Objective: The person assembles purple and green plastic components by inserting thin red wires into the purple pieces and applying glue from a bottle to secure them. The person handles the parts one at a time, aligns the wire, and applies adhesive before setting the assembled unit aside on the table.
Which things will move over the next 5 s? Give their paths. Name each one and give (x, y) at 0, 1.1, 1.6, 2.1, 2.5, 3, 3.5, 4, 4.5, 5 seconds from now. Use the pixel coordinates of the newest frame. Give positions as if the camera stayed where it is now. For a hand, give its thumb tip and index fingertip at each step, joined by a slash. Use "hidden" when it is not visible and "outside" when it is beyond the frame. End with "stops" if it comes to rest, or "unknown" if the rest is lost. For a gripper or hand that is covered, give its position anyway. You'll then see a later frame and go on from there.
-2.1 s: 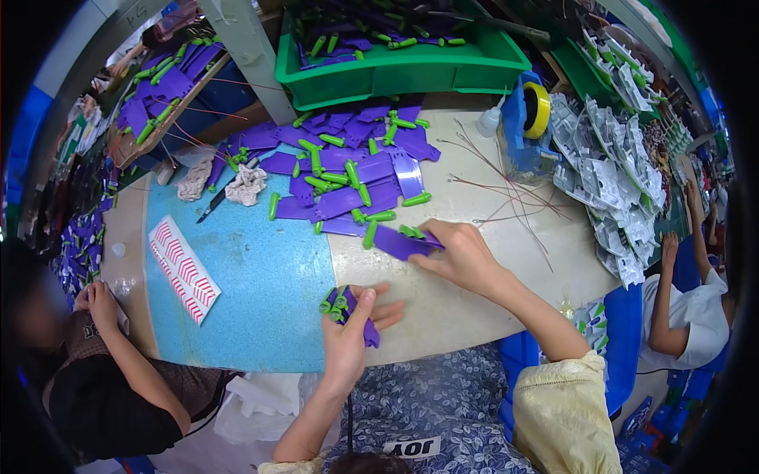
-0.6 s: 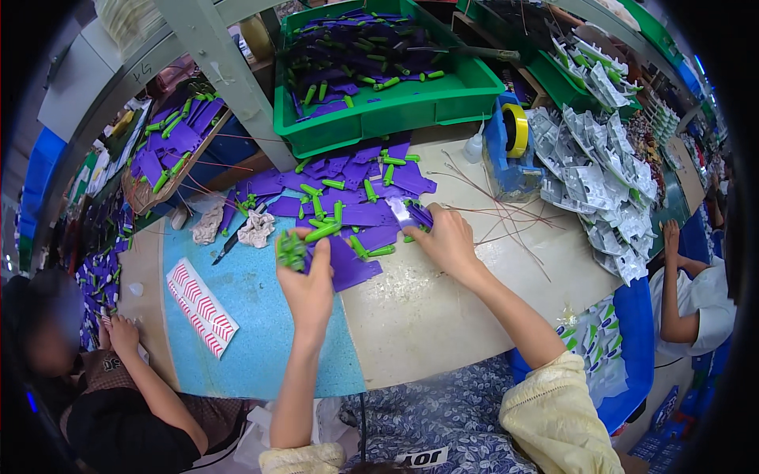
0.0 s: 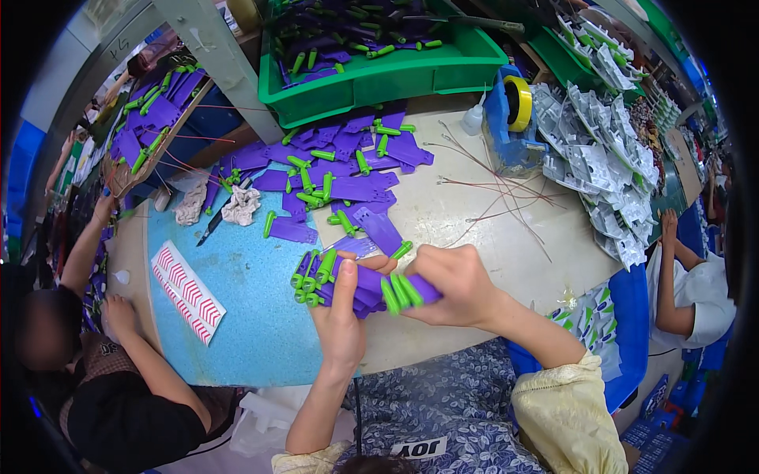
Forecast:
stack of purple and green plastic pieces: (338, 284) (398, 269) (389, 312) (447, 302) stops
small bunch of purple and green plastic pieces: (410, 290) (457, 280) (489, 265) (527, 242) (538, 224) stops
stack of purple and green plastic pieces: hidden hidden hidden hidden hidden (343, 304) (347, 286) (363, 266) (358, 226) (360, 236)
left hand: (351, 263)/(357, 252) (427, 268)/(420, 233) (411, 309)/(416, 300) (442, 278)/(485, 294) (454, 319)/(488, 327) (327, 278)/(332, 277) (340, 254)/(363, 250) (334, 233)/(365, 237) (368, 221)/(361, 212) (369, 201)/(378, 196)
right hand: (401, 298)/(395, 263) (430, 316)/(436, 283) (495, 267)/(496, 252) (531, 255)/(529, 229) (378, 271)/(368, 249) (367, 325)/(363, 296) (370, 195)/(383, 180) (401, 267)/(400, 242) (419, 164)/(423, 151) (409, 194)/(414, 179)

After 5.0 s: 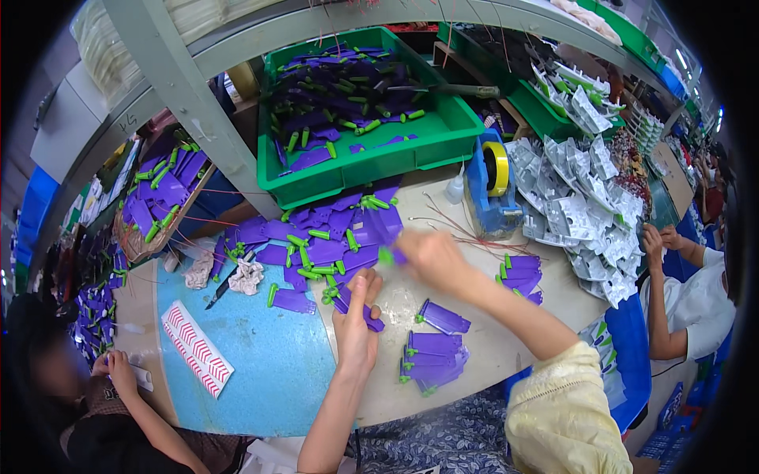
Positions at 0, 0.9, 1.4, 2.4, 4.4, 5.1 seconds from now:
stack of purple and green plastic pieces: (353, 306) (361, 307) (417, 216) (377, 287) (423, 311) (438, 315)
left hand: (360, 275)/(369, 269) (358, 277)/(375, 275) (414, 232)/(401, 212) (399, 285)/(381, 285) (419, 297)/(416, 286) (427, 300)/(472, 311)
right hand: (398, 265)/(401, 252) (396, 319)/(405, 300) (461, 228)/(468, 228) (435, 273)/(446, 276) (458, 324)/(459, 299) (470, 296)/(466, 273)

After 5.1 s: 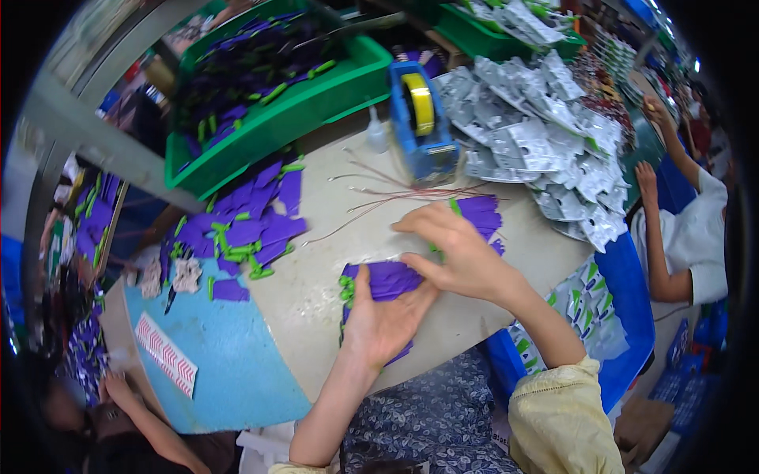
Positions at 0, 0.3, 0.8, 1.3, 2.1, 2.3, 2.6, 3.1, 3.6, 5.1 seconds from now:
stack of purple and green plastic pieces: (382, 282) (378, 300) stops
purple plastic piece with green tip: hidden hidden (361, 242) (368, 246) (362, 240) (363, 234) (364, 233) (360, 233) (356, 233) (337, 218)
thin red wire: hidden hidden hidden (354, 241) (359, 239) (364, 229) (367, 222) (371, 209) (363, 208) hidden
strip of clear tape: hidden hidden hidden hidden hidden hidden hidden (453, 132) (366, 240) hidden
left hand: (366, 267)/(422, 272) (347, 305)/(347, 288) (349, 265)/(347, 247) (371, 268)/(350, 226) (367, 265)/(344, 250) (364, 265)/(347, 252) (367, 268)/(350, 257) (367, 269)/(354, 210) (366, 266)/(349, 203) (379, 295)/(381, 278)
right hand: (410, 258)/(401, 232) (355, 268)/(348, 257) (372, 266)/(342, 260) (365, 248)/(364, 242) (370, 247)/(364, 246) (373, 238)/(378, 234) (379, 226)/(382, 218) (451, 127)/(459, 145) (380, 245)/(376, 243) (368, 198)/(361, 193)

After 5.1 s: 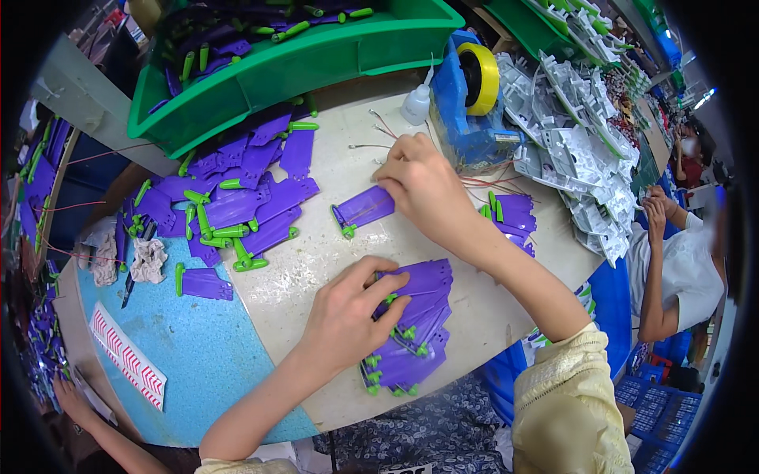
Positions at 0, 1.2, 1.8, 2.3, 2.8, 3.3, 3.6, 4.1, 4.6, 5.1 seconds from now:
purple plastic piece with green tip: (415, 280) (375, 242) (377, 245) (374, 243) (373, 240) (370, 228) (378, 223) (382, 222) (375, 224) (349, 194)
thin red wire: (370, 147) hidden (361, 250) (365, 247) (367, 248) (380, 220) (412, 202) (427, 206) (412, 210) (374, 199)
strip of clear tape: hidden hidden hidden hidden hidden hidden hidden (501, 161) (372, 236) hidden
left hand: (401, 298)/(405, 277) (372, 263)/(368, 239) (377, 268)/(352, 216) (379, 266)/(354, 217) (380, 265)/(356, 221) (377, 268)/(354, 254) (380, 272)/(365, 248) (375, 274)/(361, 239) (379, 264)/(372, 212) (386, 294)/(392, 259)
right hand: (394, 178)/(385, 170) (437, 189)/(420, 165) (374, 250)/(367, 238) (379, 251)/(379, 244) (384, 258)/(372, 249) (395, 222)/(399, 217) (450, 173)/(450, 162) (501, 154)/(509, 174) (389, 251)/(375, 236) (400, 165)/(402, 163)

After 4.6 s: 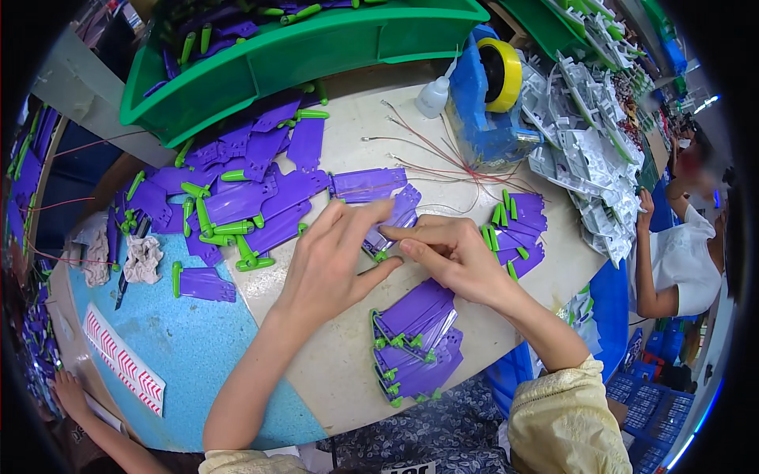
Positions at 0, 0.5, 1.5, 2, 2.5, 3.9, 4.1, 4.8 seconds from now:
purple plastic piece with green tip: (393, 220) (365, 187) stops
purple plastic piece with green tip: hidden hidden (390, 239) (390, 245) (384, 234) (388, 227) (385, 223) (360, 207)
thin red wire: (433, 206) (393, 193) stops
thin red wire: hidden (401, 159) (415, 208) (390, 254) (399, 222) (415, 199) hidden hidden
thin red wire: hidden hidden hidden hidden hidden hidden (392, 136) (390, 264)
left hand: (391, 261)/(388, 207) (402, 294)/(410, 258) (380, 265)/(377, 217) (392, 270)/(371, 217) (389, 274)/(366, 263) (385, 269)/(383, 239) (395, 268)/(401, 237) (389, 280)/(375, 230)
right hand: (404, 249)/(389, 232) (416, 158)/(418, 155) (414, 224)/(420, 218) (400, 264)/(391, 258) (411, 218)/(419, 214) (411, 239)/(400, 223) (419, 154)/(417, 147) (396, 274)/(398, 268)

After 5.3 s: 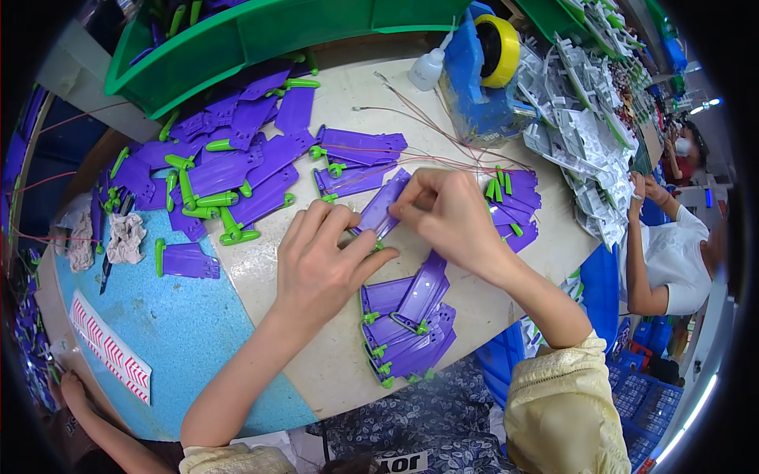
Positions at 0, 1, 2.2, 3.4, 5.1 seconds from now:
purple plastic piece with green tip: (383, 207) (374, 208) (366, 179) stops
purple plastic piece with green tip: hidden hidden (398, 296) (382, 215) (392, 214)
purple plastic piece with green tip: (422, 293) (422, 293) (428, 291) (414, 276) (414, 276)
thin red wire: (395, 204) (409, 169) (413, 178) hidden hidden
thin red wire: (397, 115) (397, 115) (371, 102) (394, 210) (422, 179)
left hand: (384, 255)/(361, 242) (382, 252)/(378, 193) (392, 305)/(401, 288) (385, 262)/(369, 243) (376, 252)/(387, 205)
right hand: (405, 204)/(409, 202) (475, 185)/(473, 195) (383, 96)/(385, 92) (400, 215)/(407, 216) (419, 130)/(418, 117)

